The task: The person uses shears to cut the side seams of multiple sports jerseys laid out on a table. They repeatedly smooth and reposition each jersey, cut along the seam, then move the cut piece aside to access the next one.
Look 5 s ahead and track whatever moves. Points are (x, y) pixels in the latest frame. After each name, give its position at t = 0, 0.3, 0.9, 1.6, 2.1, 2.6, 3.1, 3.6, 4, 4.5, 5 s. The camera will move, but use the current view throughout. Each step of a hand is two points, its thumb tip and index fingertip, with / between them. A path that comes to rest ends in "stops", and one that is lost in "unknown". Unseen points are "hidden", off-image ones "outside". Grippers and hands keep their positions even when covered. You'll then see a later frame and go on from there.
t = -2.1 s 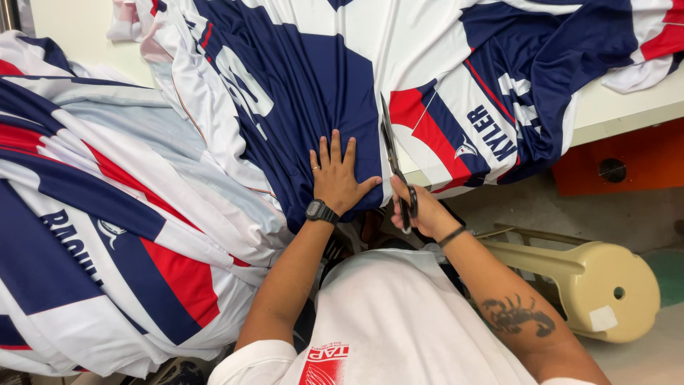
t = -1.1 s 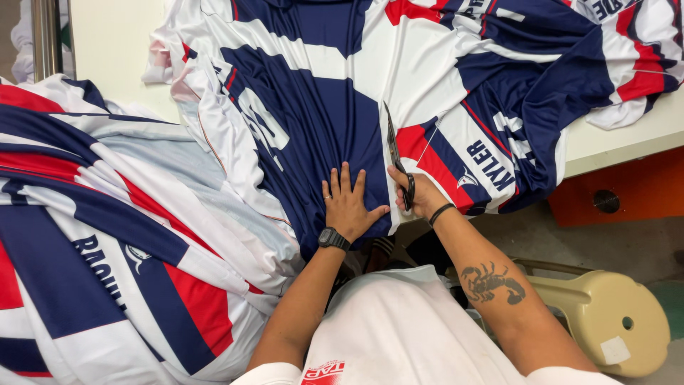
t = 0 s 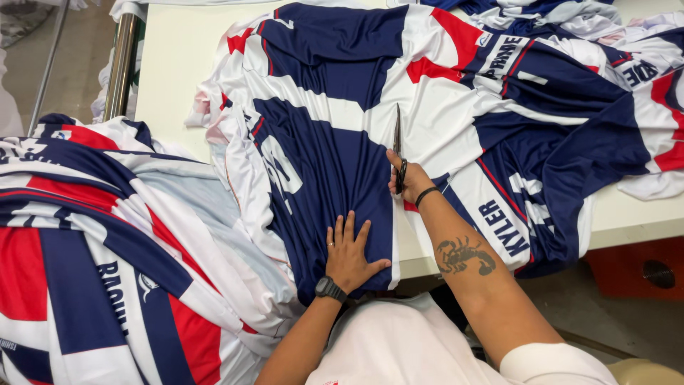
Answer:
large black shears: (398, 153) (412, 126) (509, 165) (501, 247) (460, 222) (452, 217) (437, 200) (417, 167) (410, 138) (407, 115) (405, 97)
navy, white and red jersey panel: (315, 150) (315, 150) (313, 146) (340, 153) (332, 165) stops
long sheet of printed jersey fabric: (540, 134) (540, 134) (555, 121) (562, 145) stops
left hand: (387, 263)/(365, 220) (396, 258)/(374, 215) (365, 157)/(346, 132) (393, 155)/(377, 124) (361, 169)/(335, 143) (360, 168)/(333, 141) stops
right hand: (383, 136)/(389, 165) (403, 114)/(407, 143) (514, 198)/(532, 186) (512, 277)/(502, 281) (464, 238)/(468, 259) (457, 234)/(459, 252) (437, 215)/(443, 233) (409, 173)/(417, 193) (409, 141)/(409, 168) (407, 116)/(404, 147) (403, 94)/(401, 127)

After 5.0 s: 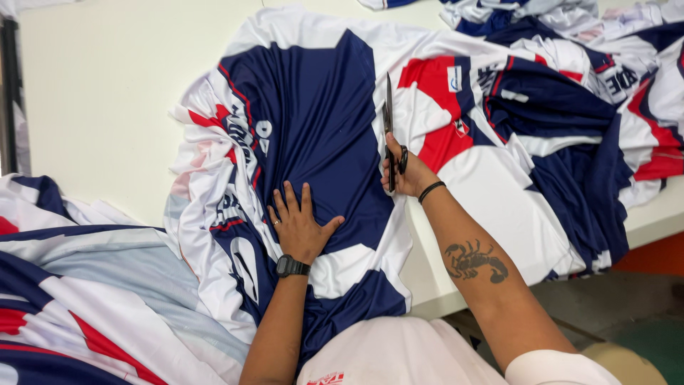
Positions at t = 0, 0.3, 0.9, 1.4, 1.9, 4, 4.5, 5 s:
large black shears: (389, 130) (392, 116) (393, 87) (393, 54) (410, 30) hidden hidden (455, 169)
navy, white and red jersey panel: (301, 190) (301, 190) (301, 190) (301, 190) (301, 190) outside outside outside
long sheet of printed jersey fabric: (545, 155) (545, 155) (545, 155) (545, 155) (545, 155) (545, 155) (493, 154) (424, 153)
left hand: (343, 219)/(304, 184) (344, 218)/(304, 183) (345, 214)/(305, 179) (346, 211)/(306, 176) (346, 212)/(307, 175) outside outside outside
right hand: (387, 128)/(387, 164) (380, 111)/(388, 138) (378, 83)/(388, 108) (388, 40)/(384, 82) (395, 45)/(400, 67) unknown

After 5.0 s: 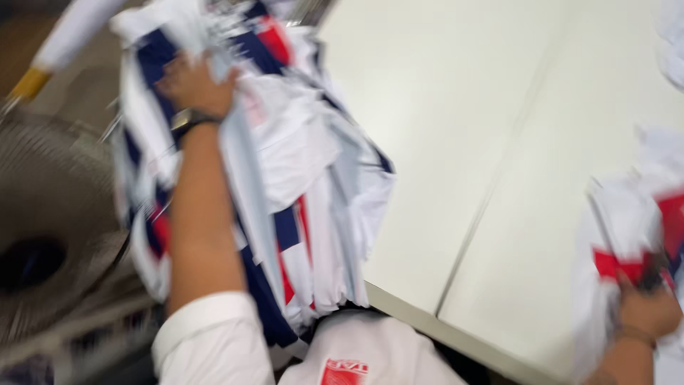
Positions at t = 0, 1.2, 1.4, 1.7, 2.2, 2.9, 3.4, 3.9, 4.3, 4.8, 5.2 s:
large black shears: (652, 273) outside outside (667, 276) outside (683, 343) outside outside outside outside outside
navy, white and red jersey panel: (240, 160) (303, 174) stops
long sheet of printed jersey fabric: (636, 235) (646, 289) (677, 257) (636, 230) (636, 207) (585, 223) (564, 245) (548, 240) (531, 240) (544, 231) (544, 231)
left hand: (239, 61)/(202, 37) (542, 72)/(546, 35) (625, 163)/(645, 108) (472, 342)/(500, 304) (471, 207)/(482, 193) (367, 226)/(363, 223) (383, 275)/(380, 269) (535, 370)/(560, 335) (533, 374)/(531, 365) outside/(526, 381) (529, 384)/(522, 376)
right hand: (607, 261)/(643, 280) outside outside (659, 312)/outside outside (664, 369)/outside outside outside outside outside outside

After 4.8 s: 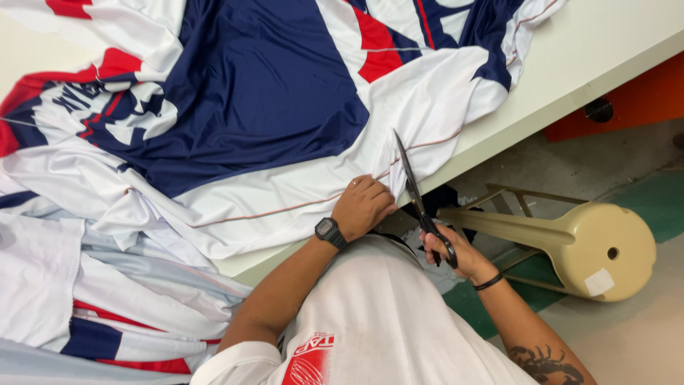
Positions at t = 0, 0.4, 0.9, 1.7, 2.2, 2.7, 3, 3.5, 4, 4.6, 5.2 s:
large black shears: (418, 201) (431, 217) (418, 190) (404, 157) (395, 155) (375, 121) (366, 108) (378, 143) (403, 72) (424, 226) (411, 202)
long sheet of printed jersey fabric: (278, 102) (278, 102) (273, 85) (278, 83) (278, 83) (278, 83) (278, 83) (265, 73) (282, 78) (287, 112) (285, 110)
left hand: (394, 207)/(390, 203) (391, 205)/(384, 204) (388, 225)/(382, 223) (367, 173)/(328, 118) (366, 175)/(327, 120) (367, 176)/(326, 121) (367, 178)/(327, 124) (355, 209)/(324, 164) (292, 111)/(253, 67) (353, 188)/(342, 160) (377, 210)/(377, 207)
right hand: (426, 237)/(425, 242) (442, 246)/(439, 257) (427, 216)/(429, 231) (416, 179)/(417, 198) (400, 175)/(413, 194) (373, 137)/(388, 160) (367, 120)/(376, 149) (395, 162)/(401, 192) (415, 123)/(435, 92) (433, 266)/(431, 265) (418, 230)/(416, 239)

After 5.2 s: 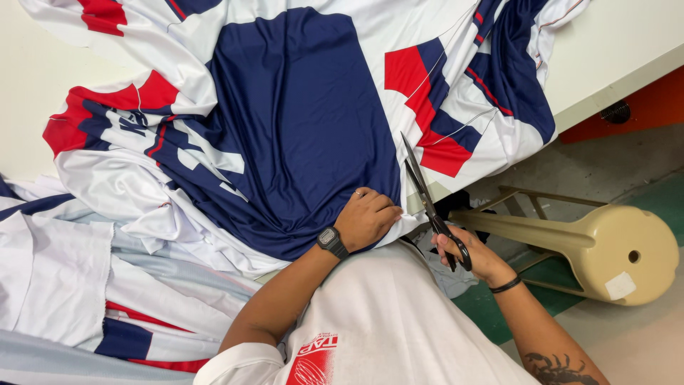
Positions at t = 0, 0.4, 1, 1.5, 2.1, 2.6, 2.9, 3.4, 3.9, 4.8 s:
large black shears: (431, 209) (427, 216) (438, 232) (415, 220) (418, 209) (418, 205) (415, 174) (427, 195) (409, 148) (417, 179)
left hand: (398, 217)/(398, 213) (399, 217)/(399, 213) (380, 202)/(379, 199) (378, 201)/(376, 198) (389, 213)/(388, 210) (390, 215)/(389, 212) (391, 218)/(390, 215) (376, 182)/(367, 145) (354, 167)/(316, 121) (354, 190)/(315, 143)
right hand: (438, 236)/(435, 245) (430, 246)/(438, 256) (452, 266)/(444, 272) (426, 250)/(422, 262) (424, 239)/(420, 249) (423, 234)/(426, 248) (423, 199)/(427, 218) (435, 219)/(433, 233) (414, 166)/(418, 188) (428, 197)/(427, 216)

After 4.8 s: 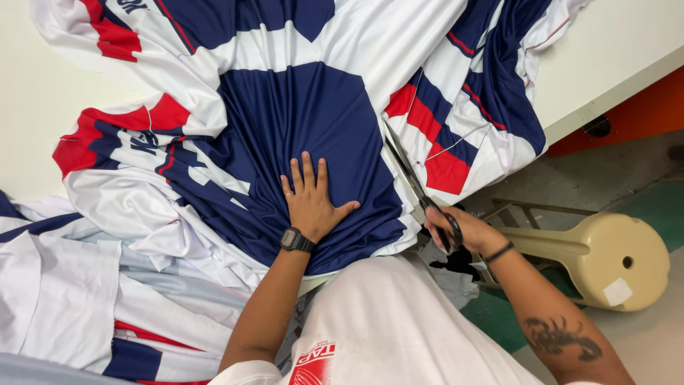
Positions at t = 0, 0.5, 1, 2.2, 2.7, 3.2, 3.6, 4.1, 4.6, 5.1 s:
large black shears: (419, 192) (397, 148) (436, 115) (369, 86) outside outside (466, 140) (430, 186) (409, 183) (401, 177)
long sheet of printed jersey fabric: (310, 137) (310, 137) (316, 117) (405, 128) (309, 93) (307, 75) (315, 100) (313, 122) (316, 119) (304, 115)
left hand: (358, 204)/(320, 159) (358, 205)/(319, 160) (330, 158)/(300, 126) (322, 229)/(325, 224) (80, 6)/(67, 19) (241, 93)/(218, 72) (330, 237)/(322, 218) (383, 214)/(376, 193) (386, 221)/(379, 215) (389, 221)/(383, 215)
right hand: (431, 209)/(430, 228) (402, 164)/(410, 187) (442, 154)/(459, 135) (408, 100)/(409, 90) outside outside (476, 169)/(485, 143) (444, 226)/(438, 223) (419, 205)/(420, 219) (406, 199)/(417, 212)

